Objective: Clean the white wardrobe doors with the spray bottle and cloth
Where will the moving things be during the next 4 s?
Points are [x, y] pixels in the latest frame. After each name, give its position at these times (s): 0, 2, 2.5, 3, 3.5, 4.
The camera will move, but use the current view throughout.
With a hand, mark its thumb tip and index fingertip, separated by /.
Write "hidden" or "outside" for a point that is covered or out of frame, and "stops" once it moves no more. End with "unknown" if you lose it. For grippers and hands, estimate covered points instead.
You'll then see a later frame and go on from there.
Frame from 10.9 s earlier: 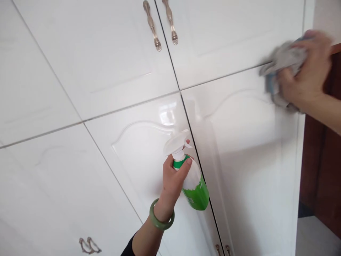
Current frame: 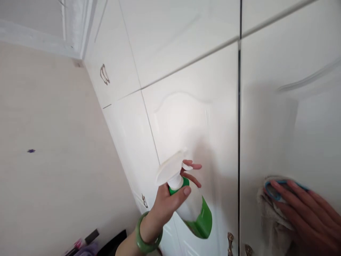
green and white spray bottle: [189, 201] outside hidden hidden hidden outside
grey cloth with blue trim: [277, 213] [291, 204] hidden hidden hidden hidden
right hand: [282, 219]/[274, 205] [319, 181]/[280, 166] unknown

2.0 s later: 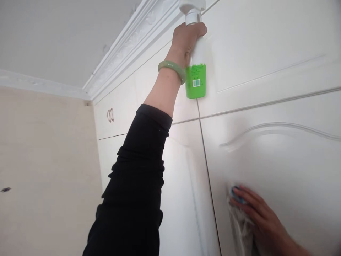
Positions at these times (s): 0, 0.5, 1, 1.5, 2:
green and white spray bottle: [196, 54] [221, 40] [245, 39] [241, 61] [204, 93]
grey cloth with blue trim: [241, 219] [300, 83] [304, 83] [313, 96] [314, 77]
left hand: [204, 35]/[199, 20] [244, 16]/outside [267, 12]/outside [268, 35]/[257, 36] [213, 75]/[208, 74]
right hand: [254, 201]/[233, 191] [271, 60]/[283, 28] [295, 54]/[289, 37] [284, 96]/[275, 76] [291, 73]/[288, 50]

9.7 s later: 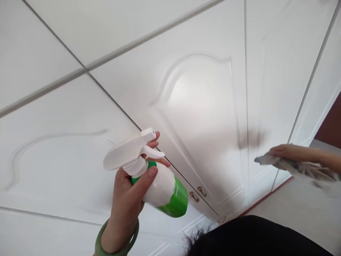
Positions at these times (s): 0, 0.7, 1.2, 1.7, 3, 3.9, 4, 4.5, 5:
green and white spray bottle: [159, 183] [183, 162] [186, 165] [206, 150] [155, 154] [120, 191] [113, 192] [95, 194] [95, 197]
grey cloth with blue trim: hidden [190, 106] [232, 174] [226, 194] [236, 35] [130, 96] [97, 76] [116, 17] [134, 87]
left hand: [159, 160]/[157, 146] [180, 147]/[181, 149] [177, 145]/[176, 148] [215, 155]/[199, 134] [161, 160]/[151, 147] [122, 195]/[119, 182] [117, 196]/[112, 183] [99, 197]/[94, 186] [98, 200]/[96, 186]

